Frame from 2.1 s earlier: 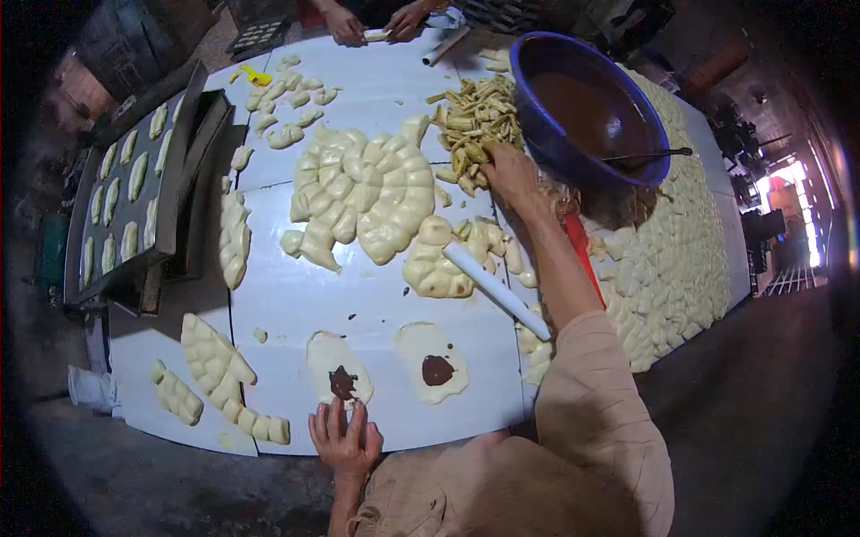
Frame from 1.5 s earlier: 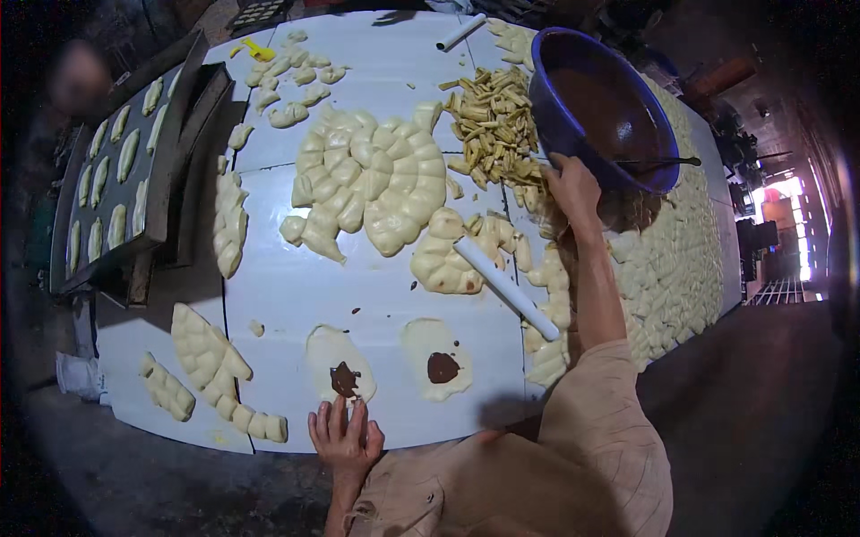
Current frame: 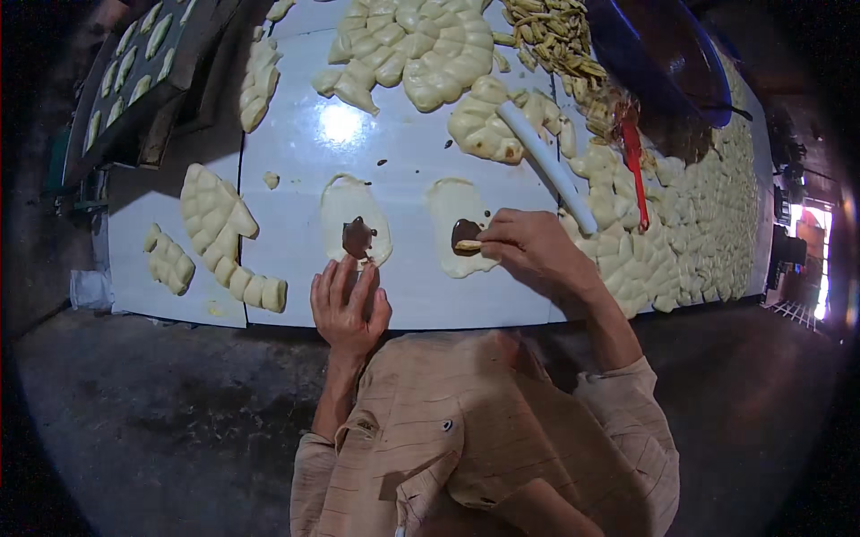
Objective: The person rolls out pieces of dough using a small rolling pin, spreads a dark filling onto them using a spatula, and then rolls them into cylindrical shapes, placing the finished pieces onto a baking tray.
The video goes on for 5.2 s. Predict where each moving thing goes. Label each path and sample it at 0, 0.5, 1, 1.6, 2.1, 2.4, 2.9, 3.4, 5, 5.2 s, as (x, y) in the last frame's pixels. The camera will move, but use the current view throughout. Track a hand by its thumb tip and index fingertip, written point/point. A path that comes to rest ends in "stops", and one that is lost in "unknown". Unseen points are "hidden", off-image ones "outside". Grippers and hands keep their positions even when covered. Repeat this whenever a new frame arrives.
dough sheet with a round blob of dark filling: (461, 227) (462, 227) (461, 221) (459, 222) (458, 219) (454, 210) (456, 209) (457, 203) (453, 190) (450, 187)
left hand: (375, 290)/(369, 263) (451, 280)/(451, 265) (442, 242)/(435, 229) (454, 246)/(445, 231) (451, 252)/(444, 232) (437, 236)/(433, 221) (434, 233)/(439, 214) (452, 228)/(435, 185) (439, 209)/(438, 185) (439, 209)/(437, 188)
right hand: (491, 247)/(487, 238) (495, 261)/(491, 246) (495, 225)/(491, 218) (481, 242)/(484, 227) (482, 238)/(476, 219) (481, 208)/(490, 204) (488, 226)/(488, 212) (474, 216)/(470, 175) (475, 199)/(474, 177) (477, 201)/(469, 183)

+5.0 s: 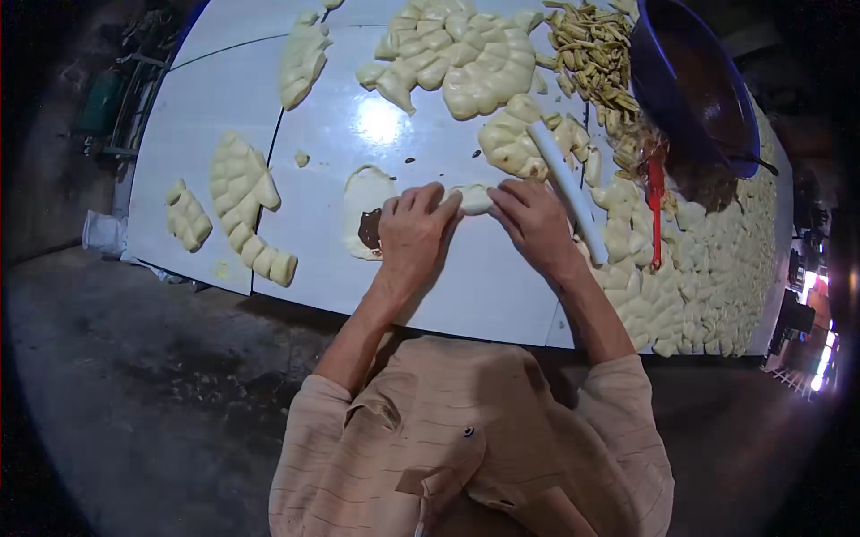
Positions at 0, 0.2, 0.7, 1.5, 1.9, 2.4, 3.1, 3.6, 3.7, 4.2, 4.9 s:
dough sheet with a round blob of dark filling: (473, 200) (470, 195) (463, 185) (488, 256) (489, 257) (495, 256) (503, 258) (485, 257) stops
yellow banana slice: hidden hidden hidden hidden hidden hidden hidden hidden hidden (516, 130) (379, 232)
left hand: (456, 215)/(459, 192) (456, 215)/(458, 194) (444, 192)/(446, 169) (463, 270)/(466, 248) (461, 272)/(466, 246) (509, 263)/(504, 246) (481, 283)/(480, 246) (453, 294)/(445, 268) (452, 293)/(447, 268) (449, 291)/(450, 274) (371, 265)/(368, 248)
right hand: (493, 212)/(495, 190) (494, 213)/(489, 195) (492, 192)/(483, 168) (525, 264)/(524, 225) (519, 256)/(517, 237) (524, 251)/(524, 239) (533, 246)/(529, 225) (573, 57)/(586, 61) (574, 64)/(585, 66) (515, 137)/(514, 125) (398, 252)/(395, 233)

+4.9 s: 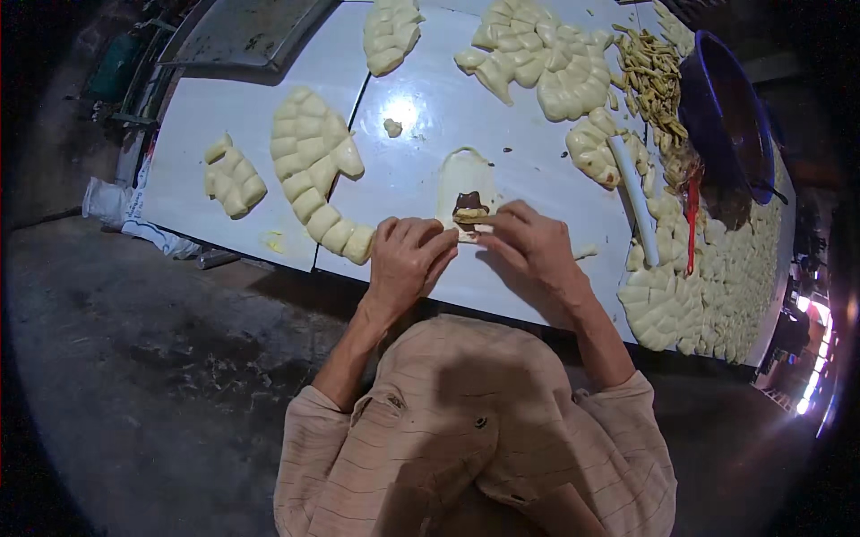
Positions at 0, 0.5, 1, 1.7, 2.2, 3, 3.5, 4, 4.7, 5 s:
dough sheet with a jagged blob of dark filling: (466, 199) (468, 192) (470, 193) (469, 186) (468, 182) (466, 171) (467, 164) (465, 159) (510, 169) (569, 227)
left hand: (452, 249)/(452, 232) (445, 212)/(443, 198) (462, 221)/(461, 200) (452, 208)/(453, 190) (437, 204)/(446, 185) (441, 193)/(454, 172) (444, 179)/(452, 161) (447, 168)/(451, 148) (480, 176)/(479, 162) (544, 236)/(545, 223)
right hand: (489, 239)/(486, 219) (497, 217)/(496, 211) (484, 224)/(483, 205) (487, 202)/(492, 196) (494, 205)/(494, 183) (488, 198)/(486, 175) (490, 175)/(490, 156) (488, 170)/(485, 146) (528, 179)/(523, 161) (588, 231)/(582, 219)

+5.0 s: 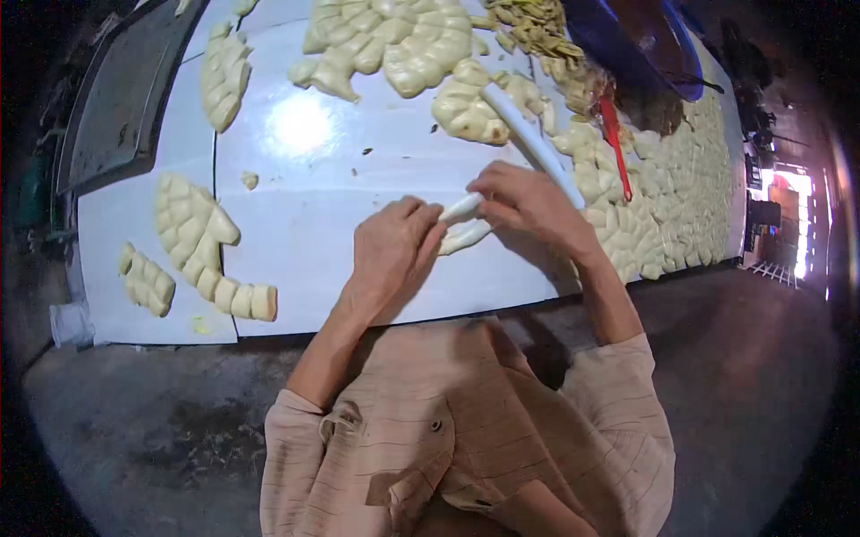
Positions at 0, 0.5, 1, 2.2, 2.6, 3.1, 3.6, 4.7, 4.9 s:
dough sheet with a round blob of dark filling: (464, 239) (464, 239) (464, 239) (457, 214) (457, 214) (454, 214) (186, 142) (152, 110) (137, 109)
dough sheet with a jagged blob of dark filling: (460, 208) (445, 211) (458, 199) (452, 199) (453, 199) (449, 201) (177, 134) (147, 109) (132, 112)
left hand: (440, 224)/(437, 210) (413, 226)/(416, 209) (442, 240)/(433, 209) (429, 228)/(419, 204) (429, 230)/(422, 197) (424, 222)/(414, 203) (179, 162)/(171, 150) (148, 131)/(151, 127) (148, 120)/(135, 112)
right hand: (488, 201)/(479, 189) (466, 204)/(456, 188) (498, 210)/(488, 182) (490, 192)/(484, 179) (491, 204)/(471, 164) (479, 202)/(471, 181) (218, 108)/(209, 93) (160, 93)/(157, 78) (145, 109)/(137, 95)

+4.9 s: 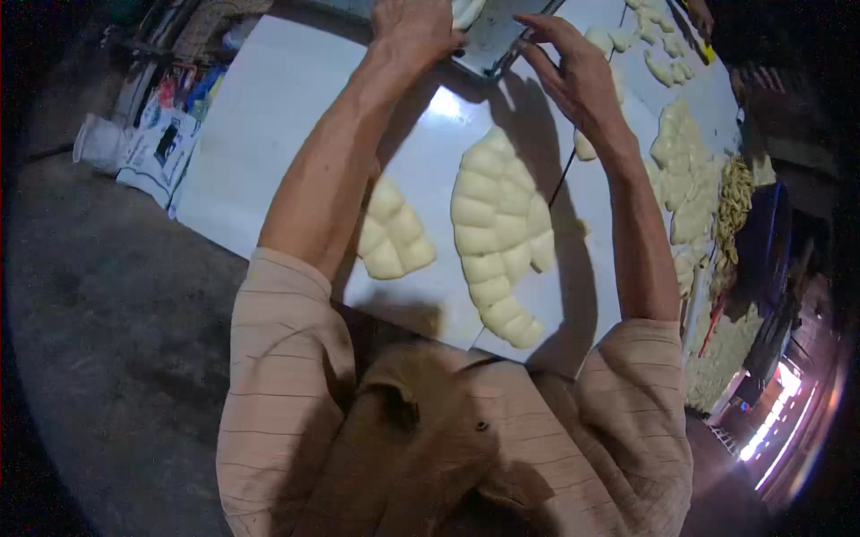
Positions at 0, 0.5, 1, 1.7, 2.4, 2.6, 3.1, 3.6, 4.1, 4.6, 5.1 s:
plain pale dough piece: hidden hidden hidden hidden (590, 149) (590, 149) (590, 149) (610, 181) (612, 312) (596, 318) (588, 312)
left hand: (465, 35)/(445, 5) (384, 163)/(334, 119) (361, 258)/(319, 220) (417, 254)/(396, 210) (447, 302)/(428, 264) (466, 270)/(449, 231) (505, 228)/(504, 195) (546, 127)/(577, 110) (574, 202)/(598, 169) (567, 345)/(588, 308) (566, 352)/(580, 309)
right hand: (523, 46)/(517, 16) (432, 353)/(429, 300) (429, 359)/(429, 315) (513, 334)/(548, 281) (643, 312)/(663, 300) (590, 288)/(594, 270) (577, 180)/(583, 177) (598, 179)/(598, 173) (614, 303)/(618, 293) (565, 346)/(591, 306) (675, 314)/(692, 307)

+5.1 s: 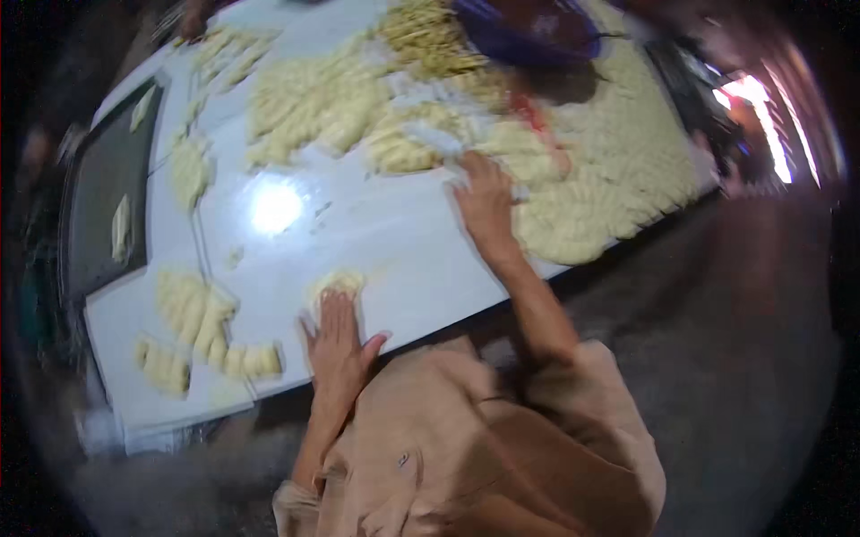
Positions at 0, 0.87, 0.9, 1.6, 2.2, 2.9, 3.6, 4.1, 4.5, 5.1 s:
small white rolling pin: (466, 160) (332, 297) (330, 296) (290, 254) (347, 317) (268, 247) (273, 186) (242, 197) stops
plain pale dough piece: (337, 291) (322, 303) (322, 301) (316, 281) (332, 289) (321, 288) stops
plain pale dough lump: hidden (264, 165) (264, 165) (264, 165) (264, 165) (264, 165) (264, 165) (255, 166) (276, 151) (291, 167)
left hand: (383, 332)/(344, 292) (338, 324)/(289, 304) (334, 318)/(288, 297) (294, 240)/(253, 208) (360, 330)/(321, 304) (259, 217)/(227, 201) (297, 272)/(272, 243) (266, 193)/(238, 180) (275, 159)/(276, 152) (276, 166)/(263, 150)
right hand: (451, 181)/(460, 152) (361, 298)/(337, 269) (353, 303)/(329, 274) (346, 264)/(334, 239) (384, 310)/(362, 284) (291, 193)/(290, 153) (321, 190)/(321, 165) (255, 166)/(255, 151) (275, 156)/(267, 132) (320, 160)/(293, 144)

